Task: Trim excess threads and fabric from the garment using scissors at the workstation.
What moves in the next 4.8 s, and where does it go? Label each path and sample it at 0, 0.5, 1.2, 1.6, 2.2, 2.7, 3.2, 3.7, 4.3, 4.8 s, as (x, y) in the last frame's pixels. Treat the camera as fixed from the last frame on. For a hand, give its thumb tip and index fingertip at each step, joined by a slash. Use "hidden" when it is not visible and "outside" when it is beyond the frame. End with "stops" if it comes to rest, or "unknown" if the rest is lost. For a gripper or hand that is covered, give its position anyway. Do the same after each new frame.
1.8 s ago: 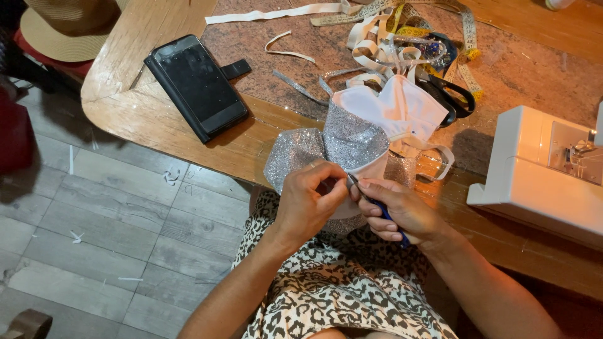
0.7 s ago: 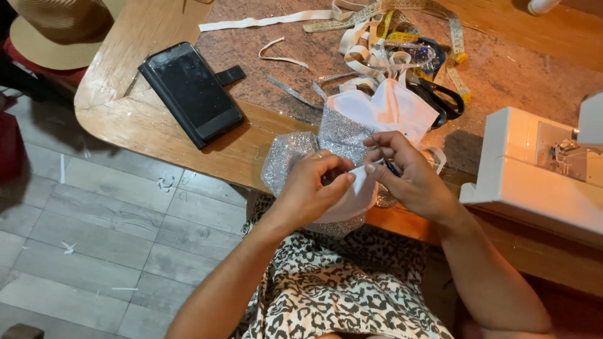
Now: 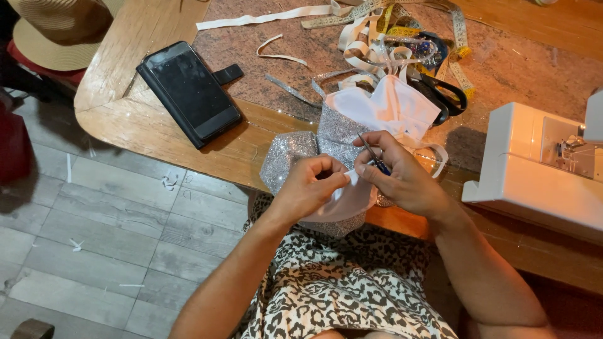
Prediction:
white and sparkly silver garment: (344, 153) (345, 154) (347, 162) (347, 164) (355, 162) (406, 63) (362, 150) (360, 139) stops
blue-handled thread snips: (376, 159) (374, 158) (396, 141) (379, 149) (418, 87) outside (421, 144) (356, 147) (366, 166) (353, 169)
left hand: (348, 181)/(347, 185) (345, 183)/(348, 182) (319, 197)/(311, 187) (320, 207)/(315, 183) (312, 150)/(311, 143) (298, 14)/outside (287, 173)/(286, 139) (293, 161)/(296, 150) (296, 169)/(315, 163) (296, 164)/(314, 158)
right hand: (362, 166)/(356, 142) (358, 167)/(352, 142) (372, 160)/(370, 128) (366, 161)/(356, 145) (396, 104)/(385, 100) outside (398, 159)/(402, 139) (344, 153)/(346, 132) (335, 161)/(339, 148) (321, 168)/(333, 155)

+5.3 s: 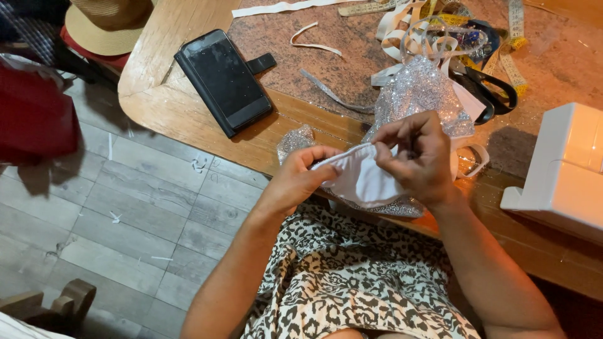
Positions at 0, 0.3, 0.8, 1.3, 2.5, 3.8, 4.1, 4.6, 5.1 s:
white and sparkly silver garment: (382, 146) (393, 150) (393, 146) (394, 146) stops
blue-handled thread snips: (413, 146) (502, 194) (412, 188) (362, 174) (357, 175) stops
left hand: (342, 171)/(344, 157) (329, 168)/(343, 157) (326, 167)/(328, 163) (324, 160)/(336, 153) (327, 159)/(336, 154) stops
right hand: (376, 143)/(401, 136) (465, 197)/(492, 180) (409, 193)/(393, 184) (350, 173)/(347, 183) (347, 171)/(344, 176) (346, 172)/(345, 169) stops

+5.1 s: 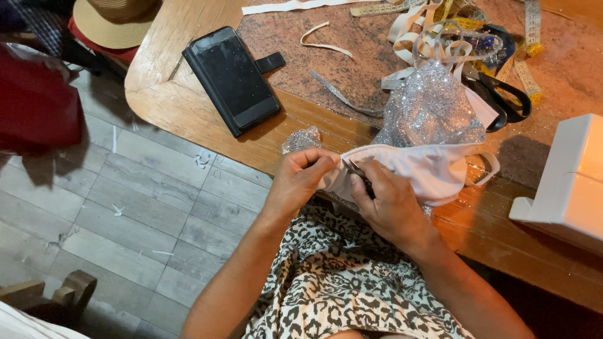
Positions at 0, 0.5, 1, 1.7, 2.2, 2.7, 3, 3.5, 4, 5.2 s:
white and sparkly silver garment: (408, 149) (408, 144) (408, 147) (409, 153) (428, 147) (473, 71) (491, 71) (410, 142) (395, 133) (405, 131)
blue-handled thread snips: (362, 179) (394, 165) (423, 174) (475, 203) (533, 135) outside outside (459, 29) (409, 145) (409, 147)
left hand: (338, 159)/(344, 155) (334, 159)/(343, 155) (362, 157)/(355, 132) (363, 180)/(363, 178) (363, 142)/(364, 143) outside (414, 62)/(381, 81) (344, 184)/(344, 169) (332, 124)/(331, 121) (363, 140)/(354, 133)
right hand: (352, 175)/(352, 172) (384, 164)/(378, 173) (411, 171)/(406, 179) (431, 206)/(462, 186) (492, 135)/(496, 128) outside outside (443, 57)/(442, 32) (387, 152)/(398, 153) (399, 143)/(389, 154)

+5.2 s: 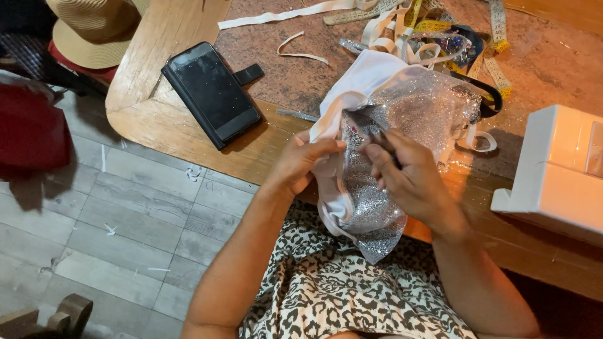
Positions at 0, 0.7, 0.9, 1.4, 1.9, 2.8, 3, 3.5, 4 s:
left hand: (342, 144)/(334, 137) (344, 144)/(340, 139) (348, 144)/(343, 140) (347, 145)/(343, 142) (349, 145)/(346, 140) (352, 143)/(347, 138) (352, 143)/(346, 138) (351, 143)/(344, 139) (356, 146)/(351, 147)
right hand: (374, 144)/(366, 156) (353, 145)/(357, 141) (352, 146)/(356, 143) (352, 144)/(356, 140) (354, 146)/(358, 142) (359, 141)/(361, 138) (362, 143)/(363, 141) (356, 152)/(360, 147) (358, 148)/(357, 142)

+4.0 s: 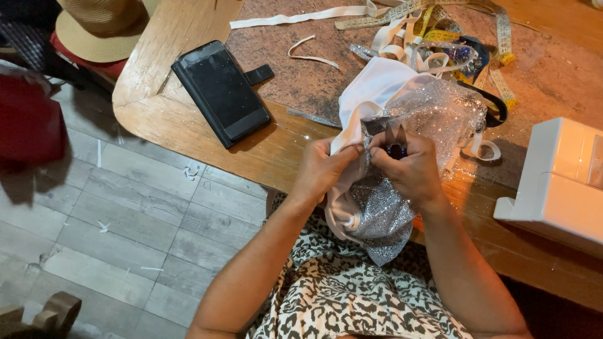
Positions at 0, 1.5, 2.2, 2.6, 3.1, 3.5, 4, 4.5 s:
white and sparkly silver garment: (386, 132) (386, 153) (382, 147) (379, 142) (379, 142) (380, 145) (377, 140) (378, 136)
blue-handled thread snips: (396, 145) (457, 188) (390, 145) (397, 144) (394, 142) (402, 152) (390, 155) (381, 153)
left hand: (365, 149)/(360, 150) (352, 139)/(350, 135) (360, 154)/(348, 139) (358, 153)/(349, 138) (359, 150)/(349, 136) (359, 154)/(346, 138) (362, 155)/(348, 135) (365, 153)/(351, 135)
right hand: (367, 151)/(367, 145) (427, 185)/(426, 182) (356, 151)/(364, 153) (368, 144)/(367, 146) (366, 142)/(367, 143) (387, 150)/(381, 154) (369, 154)/(369, 152) (365, 151)/(367, 154)

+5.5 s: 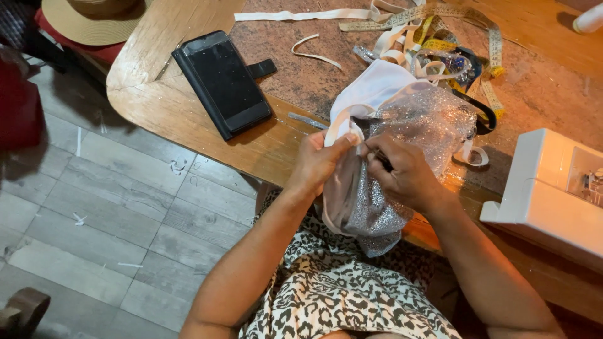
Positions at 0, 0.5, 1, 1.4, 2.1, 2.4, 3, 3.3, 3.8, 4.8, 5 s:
white and sparkly silver garment: (382, 134) (391, 140) (390, 144) (381, 146) stops
blue-handled thread snips: (383, 158) (388, 149) (414, 155) (390, 164) (397, 151) (401, 152) (398, 148) (398, 144) (404, 147) (396, 158) (398, 158)
left hand: (359, 140)/(352, 142) (364, 144)/(360, 147) (365, 133)/(358, 143) (362, 133)/(353, 135) (354, 133)/(349, 135) (360, 155)/(352, 143) (368, 161)/(355, 140) (369, 162)/(356, 138) (363, 156)/(353, 138) stops
right hand: (371, 155)/(364, 151) (371, 149)/(367, 149) (374, 160)/(390, 146) (357, 174)/(374, 153) (363, 168)/(376, 148) (366, 170)/(382, 146) (369, 154)/(388, 140) (373, 155)/(387, 138) (377, 154)/(390, 140) (374, 166)/(387, 152) (375, 162)/(388, 150)

